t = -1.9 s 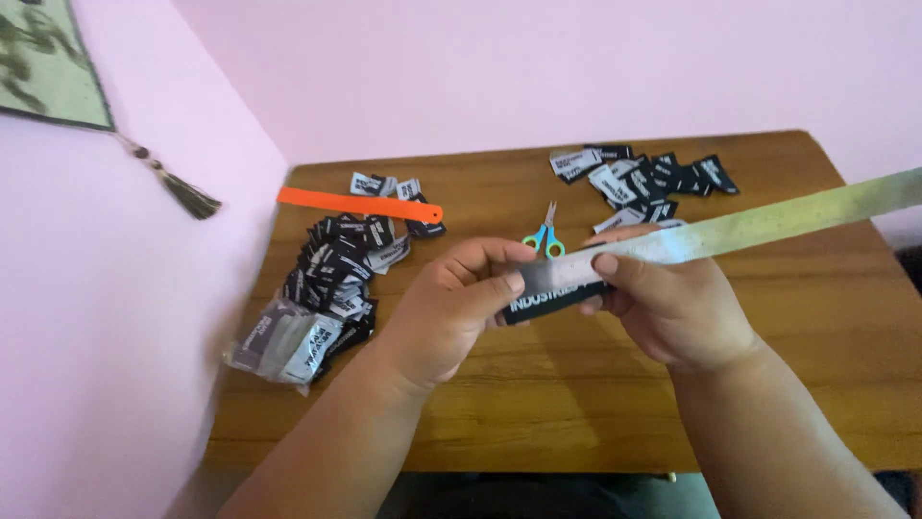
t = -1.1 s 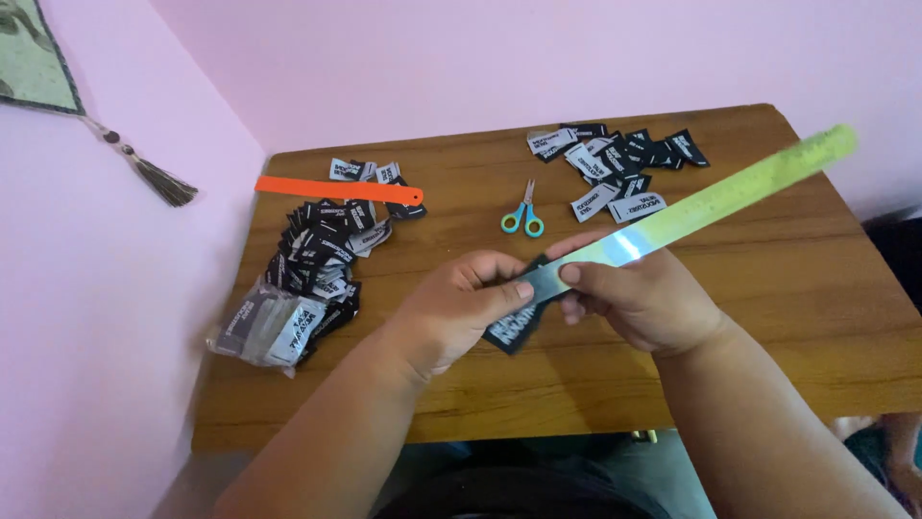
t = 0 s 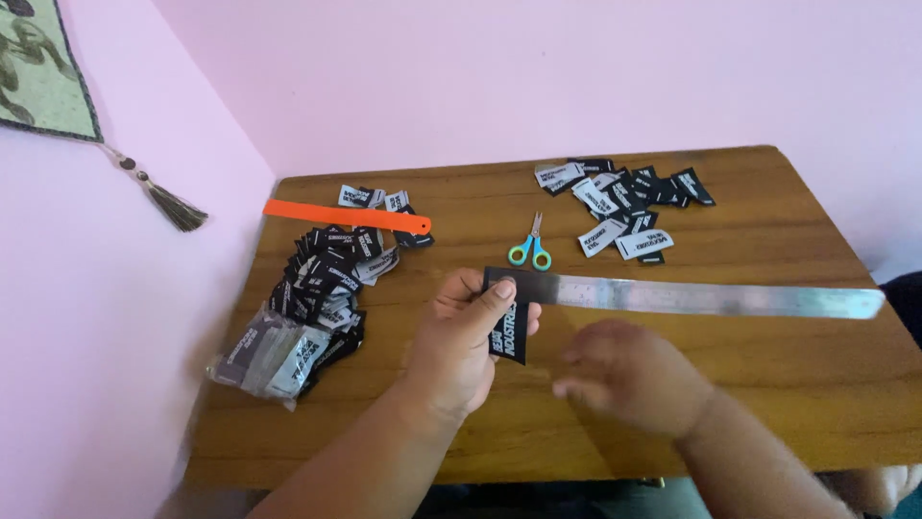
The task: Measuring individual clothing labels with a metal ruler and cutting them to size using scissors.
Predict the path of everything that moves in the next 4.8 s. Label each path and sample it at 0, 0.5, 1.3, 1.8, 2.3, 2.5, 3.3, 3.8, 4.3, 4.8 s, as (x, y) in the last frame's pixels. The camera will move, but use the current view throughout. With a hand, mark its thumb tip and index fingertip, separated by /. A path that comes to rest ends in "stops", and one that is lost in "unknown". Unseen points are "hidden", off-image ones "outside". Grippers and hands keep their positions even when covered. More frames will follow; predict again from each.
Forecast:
long steel ruler: (686, 297) (653, 246) (675, 246) (684, 257) (683, 283) (677, 264) (720, 273) (729, 272) (656, 228) (639, 224)
black clothing label with white lettering: (506, 317) (491, 297) (494, 293) (510, 299) (551, 318) (539, 303) (550, 324) (548, 310) (532, 263) (533, 255)
left hand: (507, 285)/(495, 294) (486, 266)/(475, 273) (485, 263)/(483, 266) (500, 270)/(496, 274) (548, 290)/(535, 302) (532, 281)/(523, 292) (534, 291)/(543, 262) (538, 284)/(549, 271) (522, 243)/(522, 239) (520, 243)/(519, 239)
right hand: (555, 397)/(561, 366) (650, 489)/(661, 459) (658, 465)/(666, 462) (656, 484)/(668, 431) (606, 283)/(589, 314) (584, 272)/(575, 289) (605, 279)/(585, 296) (582, 281)/(559, 279) (550, 237)/(537, 239) (547, 234)/(531, 234)

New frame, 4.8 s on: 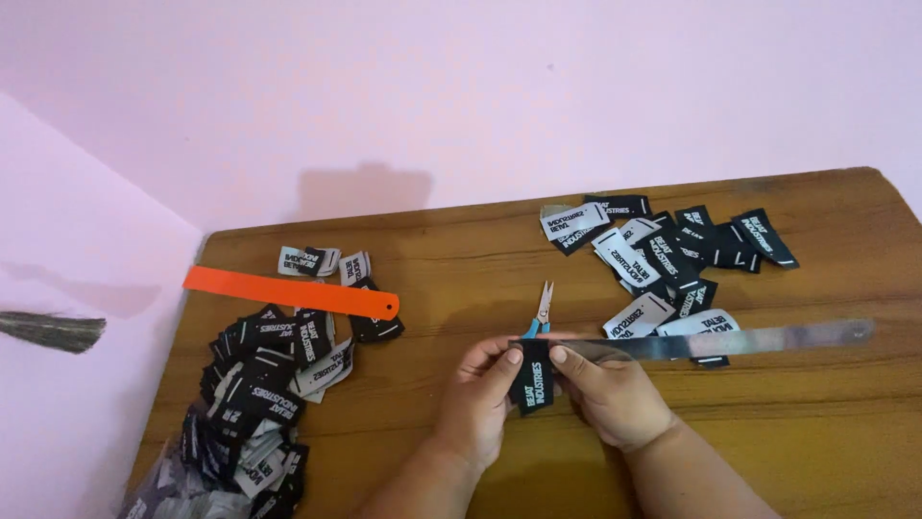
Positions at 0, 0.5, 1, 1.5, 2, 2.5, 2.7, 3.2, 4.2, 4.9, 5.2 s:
long steel ruler: (697, 343) (688, 342) (687, 345) (677, 338) (646, 346) (668, 349) (645, 351) (649, 337) (653, 349) stops
black clothing label with white lettering: (534, 376) (530, 377) (530, 379) (534, 378) (513, 360) (519, 361) (527, 356) (529, 363) (522, 345) (525, 352) (523, 355)
left hand: (516, 354)/(515, 345) (515, 354)/(512, 341) (515, 355)/(516, 343) (516, 358)/(499, 357) (493, 363)/(467, 353) (487, 355)/(489, 345) (498, 360)/(515, 350) (524, 372)/(533, 365) (488, 354)/(481, 346) stops
right hand: (554, 351)/(532, 340) (554, 348)/(535, 340) (554, 351)/(534, 340) (551, 345)/(535, 347) (553, 349)/(533, 342) (562, 348)/(552, 313) (556, 363)/(541, 321) (544, 368)/(533, 345) (565, 356)/(553, 350) (564, 355)/(556, 354) (562, 355)/(552, 366)

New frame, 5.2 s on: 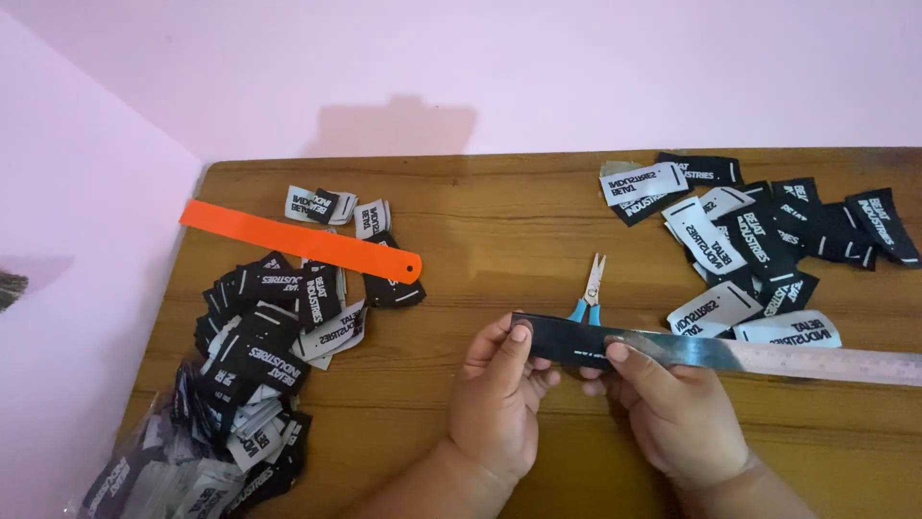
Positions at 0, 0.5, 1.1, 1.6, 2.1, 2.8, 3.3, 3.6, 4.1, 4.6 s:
long steel ruler: (732, 356) (747, 353) (740, 355) (747, 355) (752, 354) (741, 354) stops
right hand: (616, 346)/(600, 356) (636, 338)/(633, 328) stops

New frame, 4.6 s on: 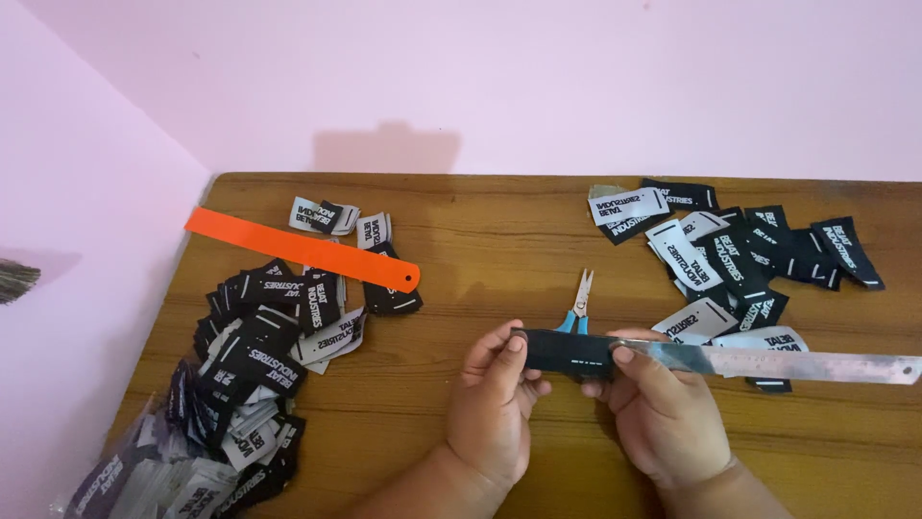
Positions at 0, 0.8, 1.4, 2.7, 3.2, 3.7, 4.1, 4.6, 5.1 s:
long steel ruler: (717, 362) (708, 354) (729, 360) (749, 362) (760, 369) (766, 372) (751, 372) (750, 370) (754, 364)
black clothing label with white lettering: (563, 353) (604, 396) (555, 378) (570, 397) (571, 391) (569, 387) (574, 391) stops
left hand: (518, 343)/(516, 326) (593, 403)/(587, 379) (553, 370)/(546, 355) (545, 365)/(572, 370) (550, 367)/(550, 352) (546, 363)/(549, 350) (548, 366)/(551, 357) stops
right hand: (622, 349)/(615, 341) (639, 350)/(629, 314) (650, 348)/(642, 329) (597, 374)/(582, 358) (596, 364)/(582, 353) (591, 361)/(578, 351) (593, 368)/(589, 355) (596, 368)/(593, 355) (596, 365)/(584, 352)

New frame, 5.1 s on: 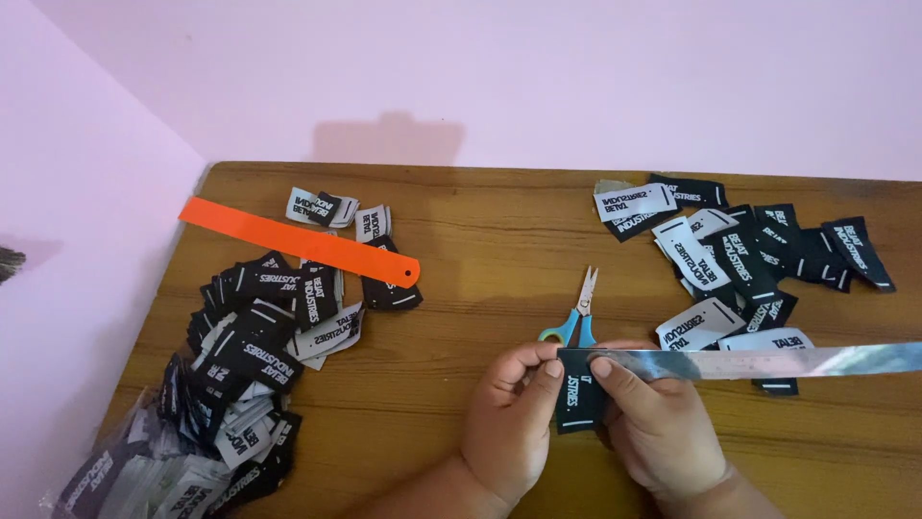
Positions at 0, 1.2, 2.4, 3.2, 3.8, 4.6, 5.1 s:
long steel ruler: (761, 363) (757, 361) (715, 373) (749, 375) (763, 374) (737, 371) (733, 370)
black clothing label with white lettering: (581, 391) (579, 389) (526, 337) (562, 352) (565, 367) (576, 358) (572, 358)
left hand: (554, 367)/(557, 353) (552, 363)/(557, 352) (490, 328)/(491, 342) (542, 357)/(555, 351) (570, 371)/(564, 365) (544, 353)/(555, 350) (536, 350)/(545, 332)
right hand: (598, 362)/(586, 348) (598, 360)/(586, 349) (600, 366)/(582, 338) (602, 370)/(605, 313) (591, 368)/(593, 365) (610, 353)/(608, 371) (602, 356)/(611, 362)

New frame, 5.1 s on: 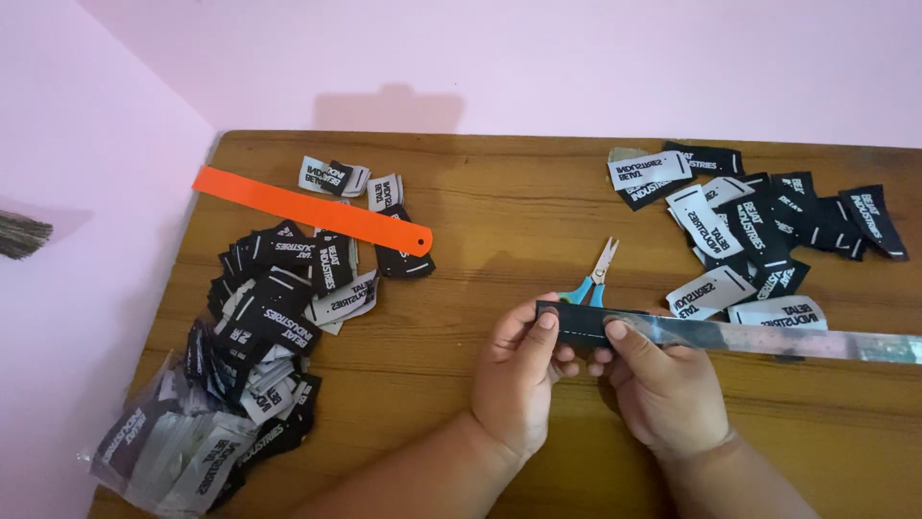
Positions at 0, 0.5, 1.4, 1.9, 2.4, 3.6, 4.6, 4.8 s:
right hand: (613, 324)/(622, 330) (622, 321)/(613, 331) (628, 325)/(626, 319) (629, 323)/(625, 321) (628, 323)/(616, 320) (622, 323)/(614, 316) stops

